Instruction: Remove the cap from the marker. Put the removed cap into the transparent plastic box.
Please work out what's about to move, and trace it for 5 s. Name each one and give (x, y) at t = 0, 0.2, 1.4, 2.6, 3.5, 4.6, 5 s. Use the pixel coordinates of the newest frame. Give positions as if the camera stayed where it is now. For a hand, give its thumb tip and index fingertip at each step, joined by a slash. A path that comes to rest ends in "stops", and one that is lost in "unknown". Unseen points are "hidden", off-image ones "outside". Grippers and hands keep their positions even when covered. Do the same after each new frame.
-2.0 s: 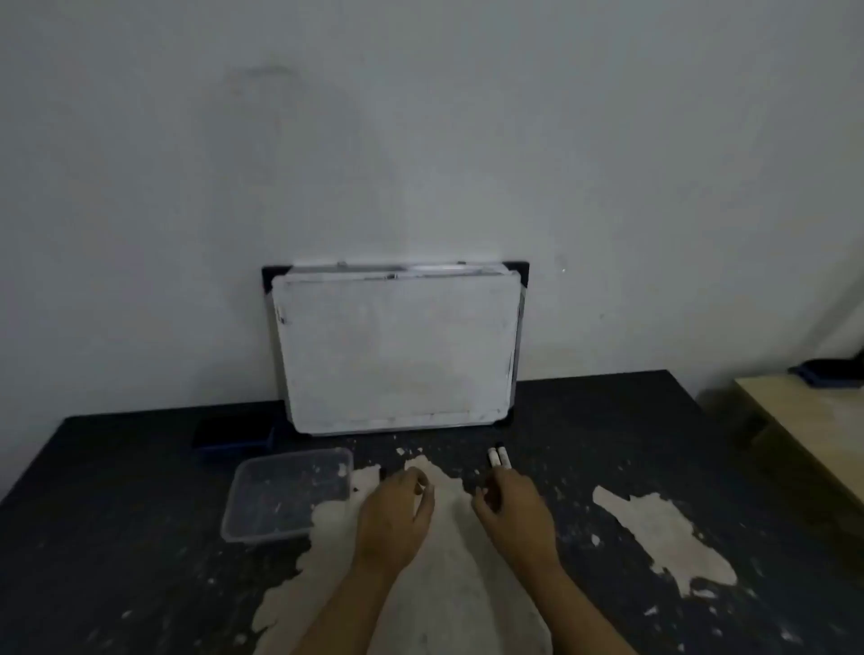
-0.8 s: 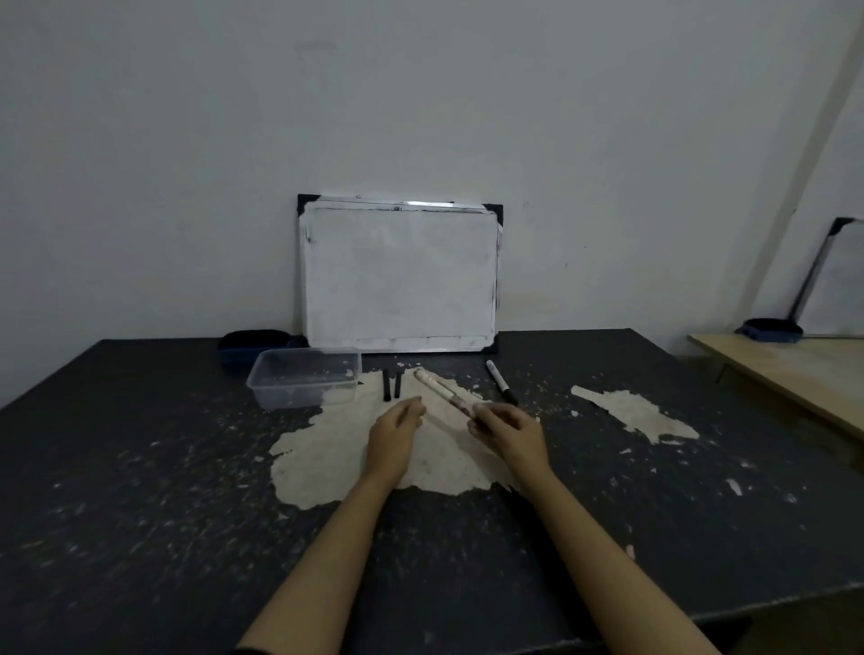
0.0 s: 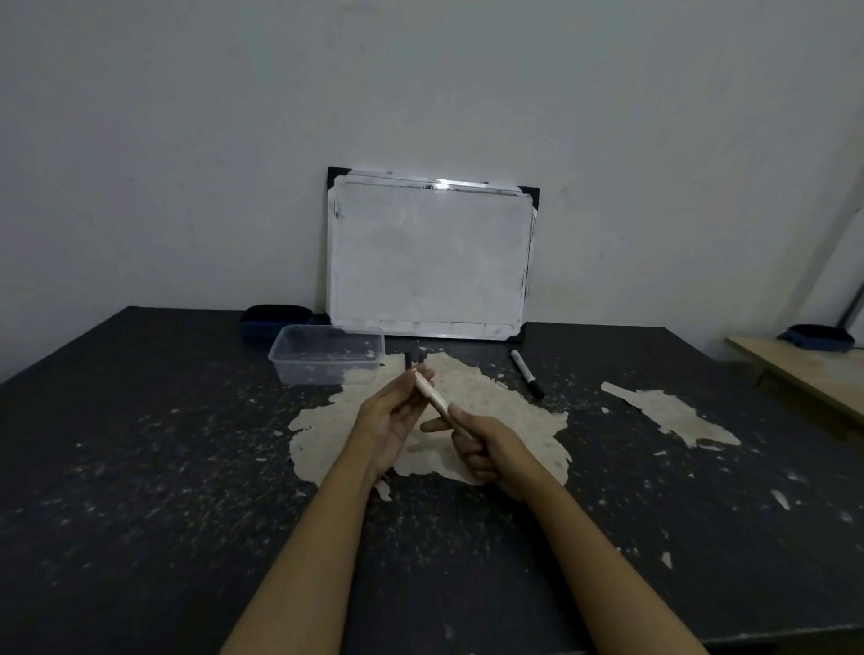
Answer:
white marker with red label: (443, 406) (431, 408) (457, 397) (482, 340) (437, 366) (410, 377) (367, 384)
small white marker end cap: (417, 375) (407, 379) hidden (361, 451) stops
black ink cartridge: hidden hidden hidden (432, 381) (356, 323) (303, 358) (303, 358)
left hand: (410, 376)/(424, 369) (402, 378)/(412, 375) (426, 419)/(422, 404) (422, 392)/(431, 395) (346, 346)/(345, 343) (379, 351)/(386, 369) (354, 358)/(360, 385)
right hand: (450, 404)/(422, 425) (438, 413)/(423, 433) (468, 408)/(463, 386) (495, 307)/(486, 335) (449, 373)/(440, 373) (423, 381)/(409, 384) (417, 382)/(413, 384)

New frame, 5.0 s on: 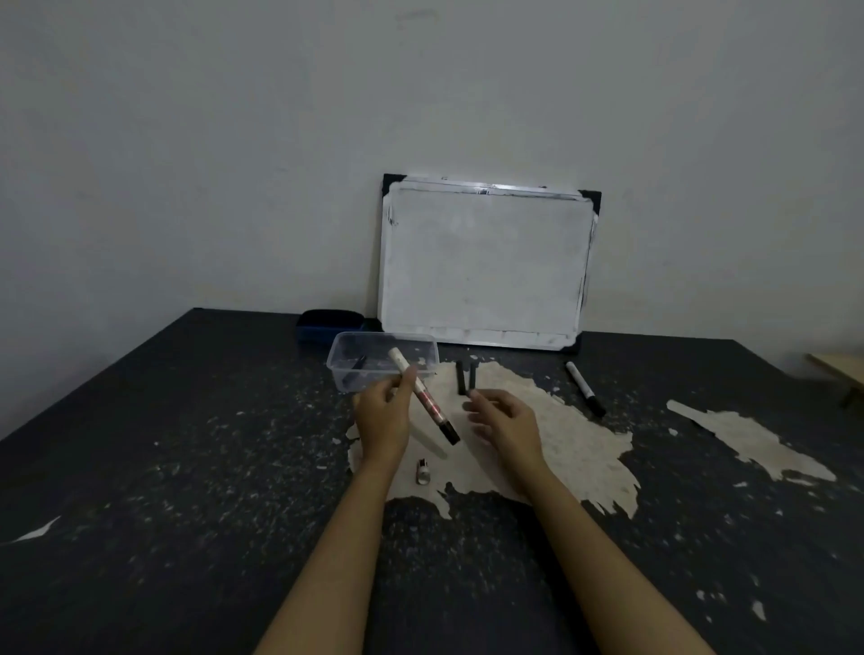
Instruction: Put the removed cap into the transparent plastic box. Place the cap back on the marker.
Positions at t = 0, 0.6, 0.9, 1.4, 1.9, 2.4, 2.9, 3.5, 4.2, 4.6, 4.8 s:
white marker with red label: (424, 396) (405, 381) (397, 357) (420, 378) (420, 385) (415, 381) (373, 369) (426, 384) (432, 391) (430, 400) (440, 388)
small white marker end cap: (423, 473) (423, 473) (423, 473) (423, 473) (423, 473) (423, 473) (420, 461) (472, 362) (466, 377) (463, 394) (467, 372)
black ink cartridge: (460, 378) (459, 373) (464, 351) (474, 359) (475, 369) hidden hidden hidden hidden hidden hidden
left hand: (412, 369)/(418, 396) (395, 356)/(407, 364) (398, 357)/(400, 348) (419, 379)/(419, 362) (423, 384)/(424, 368) (414, 374)/(418, 368) (365, 361)/(386, 355) (435, 378)/(440, 373) (436, 385)/(440, 368) (431, 391)/(438, 377) (441, 381)/(441, 370)
right hand: (474, 395)/(468, 396) (459, 386)/(470, 384) (478, 367)/(484, 371) (503, 363)/(499, 361) (504, 360)/(505, 353) (472, 360)/(452, 363) (409, 477)/(421, 456) (481, 362)/(477, 354) (472, 379)/(467, 366) (468, 389)/(465, 383) (471, 366)/(471, 363)

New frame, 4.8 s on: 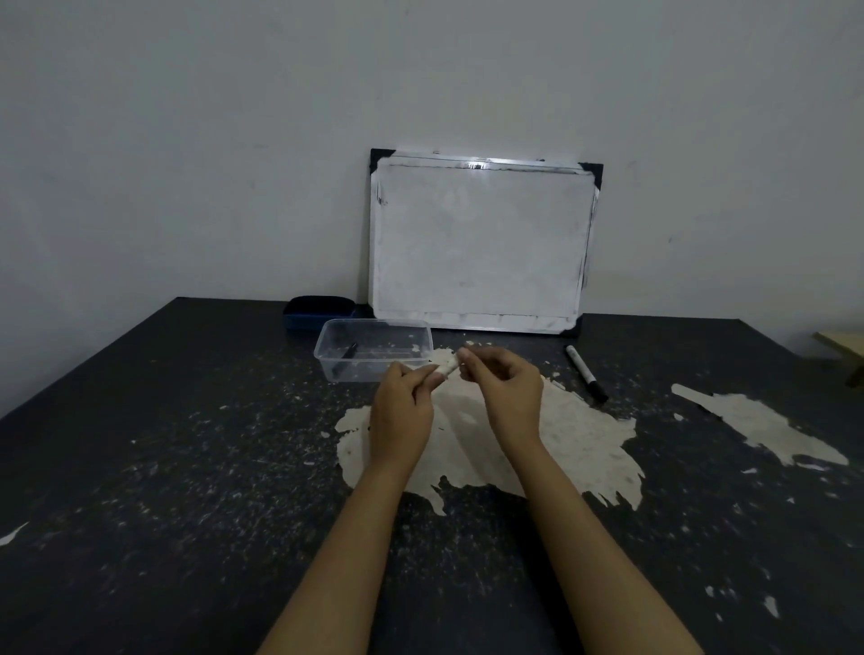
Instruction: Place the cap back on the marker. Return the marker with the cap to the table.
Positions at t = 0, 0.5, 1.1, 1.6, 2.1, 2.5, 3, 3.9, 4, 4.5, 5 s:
white marker with red label: (432, 378) (458, 384) (563, 363) (576, 366) stops
white marker with black ends: (586, 373) (586, 373) (586, 373) (613, 368) (542, 343) (477, 393) (473, 389) (514, 373) (517, 372) (518, 366) (545, 368)
small white marker end cap: (460, 361) (458, 331) (552, 327) (566, 342) stops
small black marker end cap: (567, 344) (567, 344) (567, 344) (594, 342) (508, 307) (443, 347) (438, 366) (429, 385) (448, 394) (447, 409) (447, 409)
left hand: (434, 370)/(434, 358) (454, 372)/(468, 365) (565, 352)/(559, 360) (589, 359)/(556, 358) (530, 324)/(537, 336) (473, 368)/(478, 376) (438, 363)/(447, 360) (451, 375)/(446, 366) (463, 392)/(462, 378) (436, 365)/(453, 366) (491, 399)/(503, 410)
right hand: (465, 354)/(464, 350) (575, 356)/(564, 352) (594, 388)/(597, 372) (616, 384)/(618, 372) (554, 365)/(551, 355) (475, 404)/(480, 392) (484, 390)/(466, 397) (517, 381)/(507, 365) (523, 382)/(511, 363) (530, 362)/(522, 360) (561, 338)/(545, 359)

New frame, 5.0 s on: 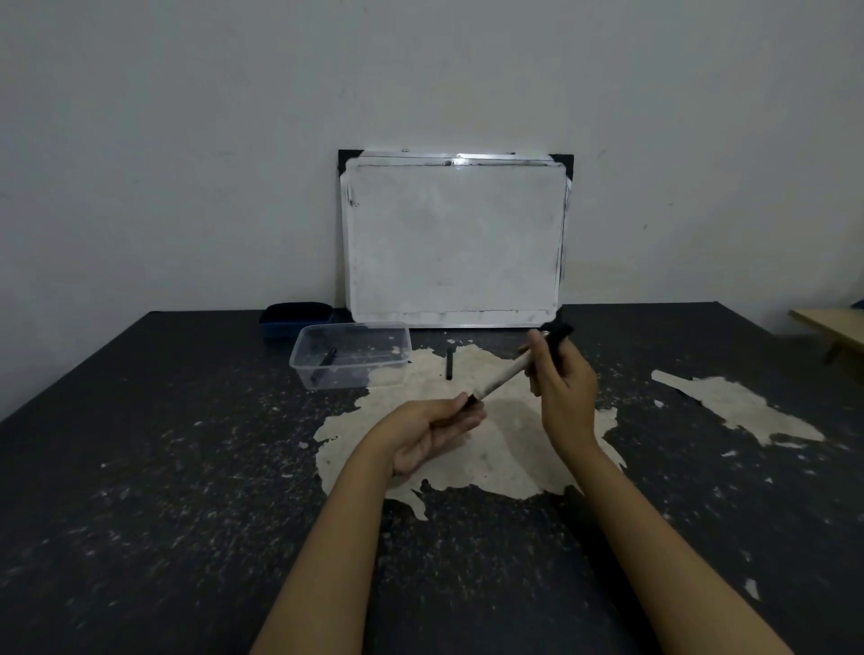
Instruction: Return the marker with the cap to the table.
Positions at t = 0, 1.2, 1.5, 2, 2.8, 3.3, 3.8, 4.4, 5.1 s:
white marker with black ends: (520, 365) (502, 350) (500, 351) (445, 384) (379, 359) (396, 371) (421, 384) (393, 372) (424, 389)
small black marker end cap: (428, 410) (428, 410) (428, 410) (428, 410) (428, 410) (428, 410) (428, 410) (428, 410) (456, 372)
black ink cartridge: (470, 402) (366, 336) (370, 345) (378, 359) stops
left hand: (469, 399)/(482, 408) (366, 347)/(350, 354) (372, 346)/(355, 355) (433, 356)/(434, 365) (380, 351)/(384, 350) (398, 365)/(399, 355) (424, 377)/(427, 371) (394, 362)/(410, 363) (420, 380)/(427, 380)
right hand: (536, 334)/(522, 354) (512, 353)/(505, 351) (509, 353)/(501, 351) (452, 394)/(455, 398) (460, 361)/(464, 365) (473, 364)/(467, 357) (461, 368)/(459, 351) (435, 412)/(417, 403) (466, 372)/(453, 365)

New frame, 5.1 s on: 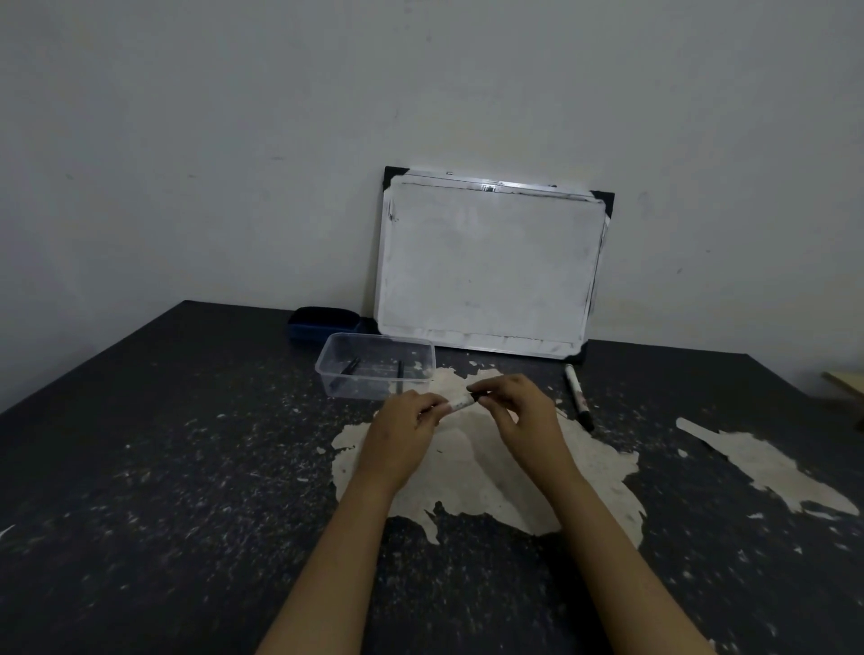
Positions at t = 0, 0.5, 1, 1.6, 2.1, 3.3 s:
white marker with black ends: (445, 409) (450, 407) (459, 399) (490, 416) (548, 383) (566, 397)
small black marker end cap: (479, 396) (486, 394) (488, 379) (502, 362) (546, 340) (565, 365)
left hand: (443, 399)/(450, 400) (450, 398)/(458, 395) (450, 391)/(469, 397) (487, 397)/(507, 400) (551, 368)/(549, 378) (557, 375)/(547, 393)
right hand: (489, 397)/(477, 388) (488, 395)/(488, 396) (494, 379)/(487, 379) (605, 383)/(589, 379) (598, 407)/(595, 403) (596, 401)/(588, 409)

